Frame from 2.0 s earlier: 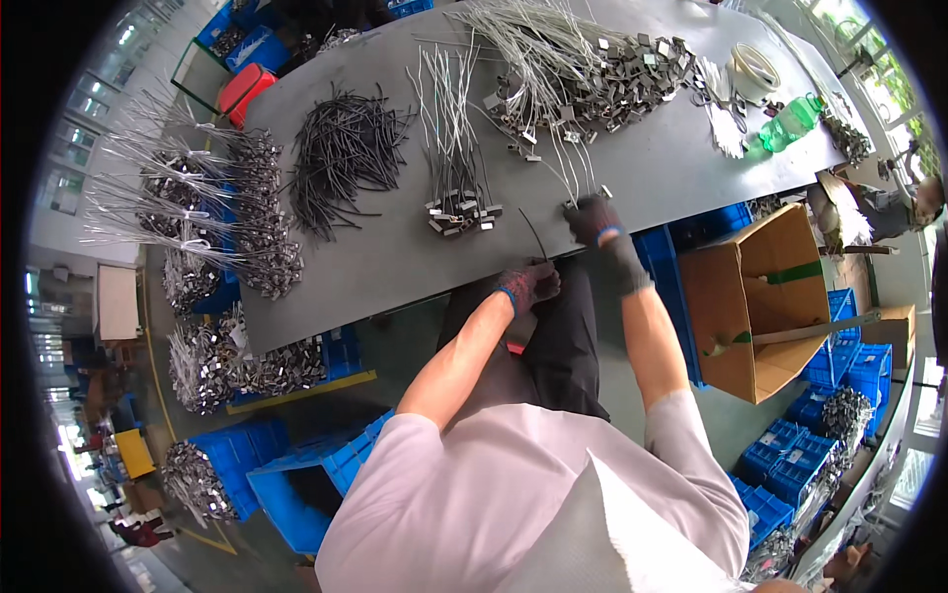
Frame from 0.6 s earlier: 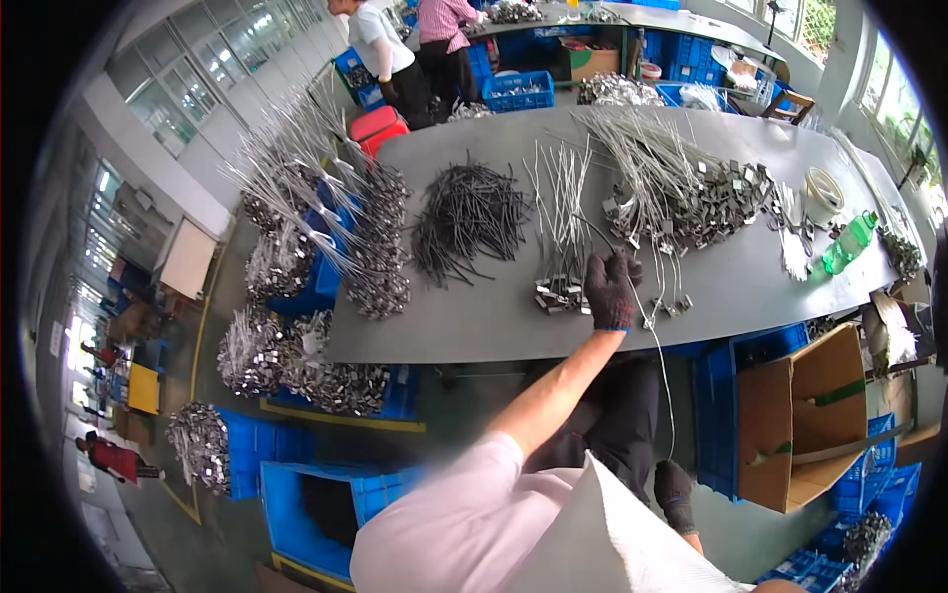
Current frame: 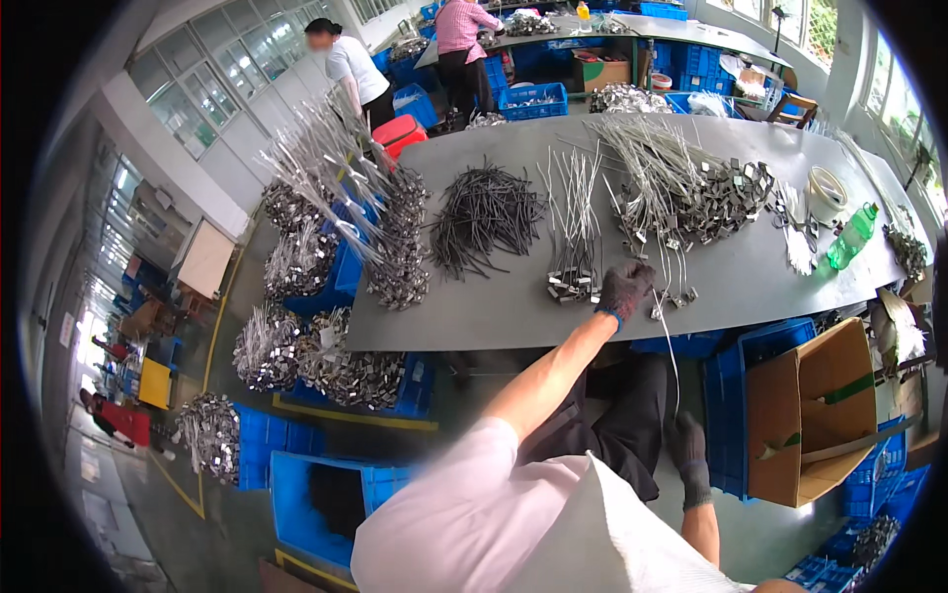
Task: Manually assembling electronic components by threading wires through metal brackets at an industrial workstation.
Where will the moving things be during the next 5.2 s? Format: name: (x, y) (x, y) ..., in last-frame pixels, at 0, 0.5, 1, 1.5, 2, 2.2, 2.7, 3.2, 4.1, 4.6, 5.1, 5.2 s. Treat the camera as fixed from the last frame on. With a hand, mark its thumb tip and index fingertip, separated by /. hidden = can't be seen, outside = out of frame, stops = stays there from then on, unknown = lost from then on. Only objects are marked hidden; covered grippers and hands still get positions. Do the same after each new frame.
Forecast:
wire with metal bracket: (671, 353) (610, 212) (591, 229) hidden hidden hidden hidden hidden hidden hidden hidden hidden
wire with metal bracket: hidden hidden (673, 255) (687, 296) (687, 381) (688, 370) (659, 335) (673, 329) (662, 309) (610, 232) (598, 231) (601, 224)
thin black sleeve: (627, 248) (633, 289) (591, 261) hidden hidden hidden hidden hidden hidden hidden hidden hidden
thin black sleeve: hidden hidden hidden hidden (491, 269) hidden hidden hidden (628, 241) (627, 281) (606, 271) (603, 258)
left hand: (650, 271)/(653, 283) (642, 321)/(641, 330) (553, 263)/(551, 272) (504, 271)/(495, 271) (501, 280)/(504, 283) (572, 281)/(576, 282) (609, 237)/(613, 242) (623, 245)/(629, 253) (653, 269)/(652, 277) (640, 312)/(644, 317) (622, 296)/(625, 298) (610, 282)/(615, 289)
right hand: (673, 426)/(673, 421) (659, 313)/(655, 316) (660, 276)/(670, 280) (671, 365)/(670, 361) (661, 517)/(665, 513) (666, 490)/(666, 485) (678, 456)/(678, 449) (671, 464)/(671, 464) (678, 414)/(680, 411) (647, 320)/(646, 317) (630, 310)/(645, 295) (661, 299)/(671, 291)

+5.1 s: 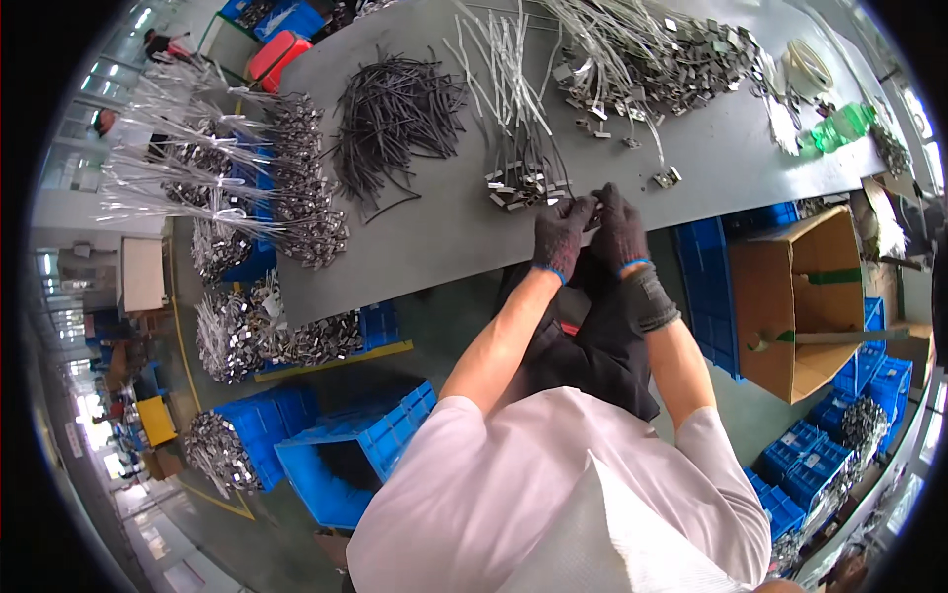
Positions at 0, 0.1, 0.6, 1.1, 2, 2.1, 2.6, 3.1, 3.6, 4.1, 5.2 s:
wire with metal bracket: (653, 130) (653, 130) (642, 106) (657, 177) (653, 231) (626, 206) (622, 209) (638, 112) (551, 104) hidden hidden
wire with metal bracket: hidden hidden hidden hidden hidden hidden hidden hidden hidden (637, 100) (593, 205)
thin black sleeve: (563, 168) (555, 149) hidden hidden hidden hidden hidden hidden hidden hidden hidden
thin black sleeve: hidden hidden hidden hidden (435, 165) (447, 157) (532, 107) (647, 190) (568, 149) hidden hidden
thin black sleeve: (391, 206) (391, 206) (391, 206) (391, 206) (391, 206) (391, 206) (391, 206) (391, 206) (391, 206) (391, 206) (537, 159)
left hand: (589, 200)/(592, 199) (569, 181)/(577, 187) (428, 176)/(421, 187) (418, 191)/(410, 196) (477, 171)/(479, 172) (529, 152)/(532, 152) (551, 125)/(555, 127) (650, 240)/(653, 234) (584, 182)/(590, 184) (449, 171)/(445, 178) (571, 156)/(572, 153)
right hand: (600, 210)/(615, 187) (636, 192)/(647, 180) (655, 153)/(655, 145) (659, 277)/(661, 265) (674, 367)/(671, 363) (669, 337)/(666, 332) (671, 334)/(670, 328) (659, 223)/(658, 217) (623, 174)/(628, 165) (642, 162)/(645, 166) (666, 319)/(663, 314)

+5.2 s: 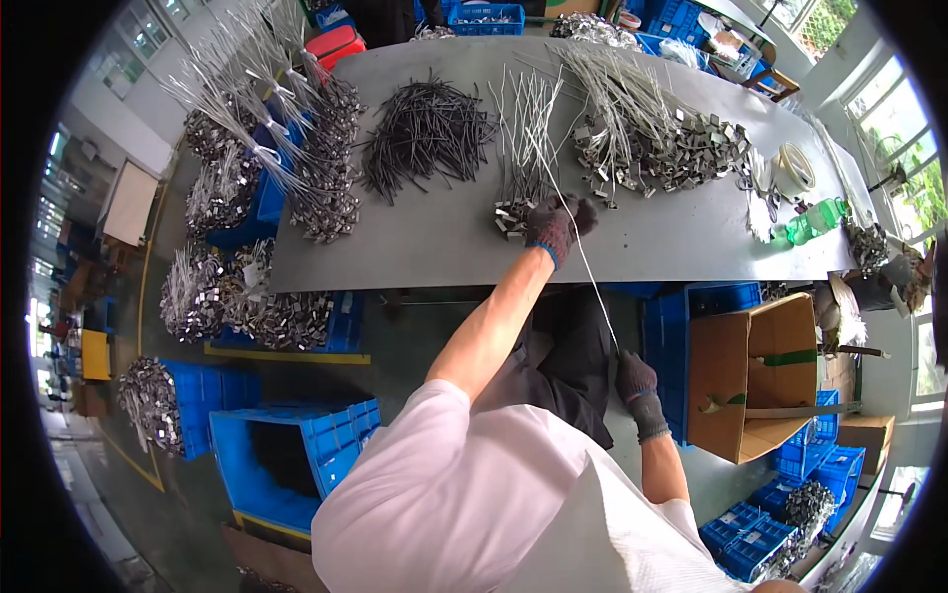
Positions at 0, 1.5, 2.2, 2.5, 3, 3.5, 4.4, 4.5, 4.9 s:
wire with metal bracket: (581, 249) (557, 149) hidden hidden hidden hidden hidden hidden hidden
wire with metal bracket: hidden (621, 163) (640, 221) (630, 233) (644, 283) (616, 273) (587, 142) (584, 151) (553, 151)
thin black sleeve: hidden hidden hidden hidden (450, 194) (580, 186) (612, 227) (601, 225) (568, 211)
left hand: (575, 200)/(576, 198) (545, 201)/(538, 212) (430, 183)/(422, 184) (419, 177)/(408, 168) (460, 208)/(463, 207) (606, 209)/(607, 213) (622, 264)/(623, 265) (610, 261)/(611, 263) (579, 245)/(580, 253)
right hand: (626, 366)/(623, 362) (611, 202)/(621, 201) (642, 312)/(647, 305) (630, 326)/(633, 320) (638, 401)/(639, 403) (626, 391)/(625, 390) (614, 278)/(629, 253) (602, 276)/(610, 252) (580, 260)/(580, 248)

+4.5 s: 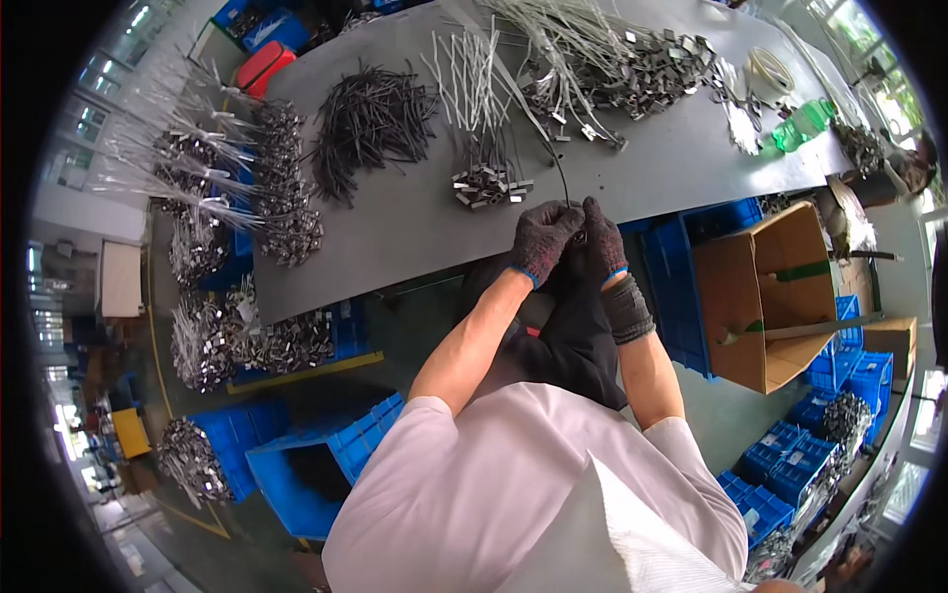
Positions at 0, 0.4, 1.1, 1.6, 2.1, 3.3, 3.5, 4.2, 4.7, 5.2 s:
wire with metal bracket: (521, 101) (488, 111) (502, 112) hidden hidden hidden hidden hidden hidden hidden
thin black sleeve: (561, 175) (524, 168) (515, 152) hidden hidden hidden hidden hidden hidden hidden
bundle of sleeved wires with brackets: (477, 130) (477, 130) (477, 130) (477, 130) (488, 131) (514, 183) (505, 177) (410, 113) (440, 106) (436, 107)
left hand: (580, 212)/(583, 213) (544, 202)/(548, 209) (498, 171)/(503, 182) (451, 159)/(444, 164) (496, 150)/(490, 155) (527, 184)/(526, 185) (499, 106)/(511, 103) (397, 63)/(400, 68) (427, 99)/(428, 85) (408, 72)/(423, 83)
right hand: (577, 229)/(580, 201) (546, 219)/(545, 206) (558, 167)/(568, 158) (519, 152)/(532, 156) (488, 137)/(510, 138) (524, 211)/(531, 205) (525, 218)/(532, 209) (687, 168)/(692, 162) (730, 121)/(729, 123) (700, 143)/(702, 138)

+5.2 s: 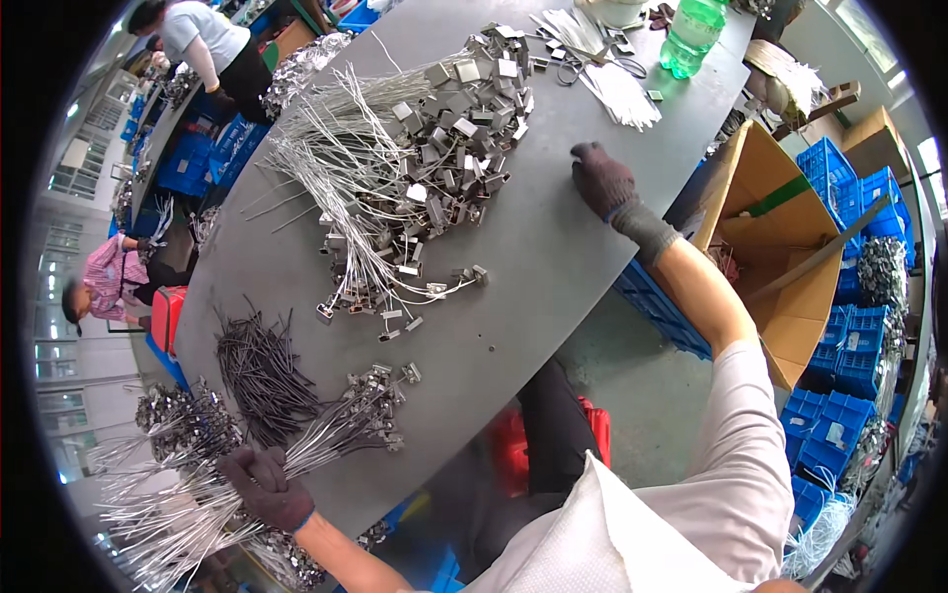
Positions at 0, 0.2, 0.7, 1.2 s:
bundle of sleeved wires with brackets: (274, 471) (276, 471) (274, 469) (268, 490)
white tie string: hidden (600, 88) (592, 122) (592, 173)
right hand: (584, 165)/(584, 155) (606, 113)/(606, 103) (596, 165)/(595, 159) (604, 242)/(600, 242)

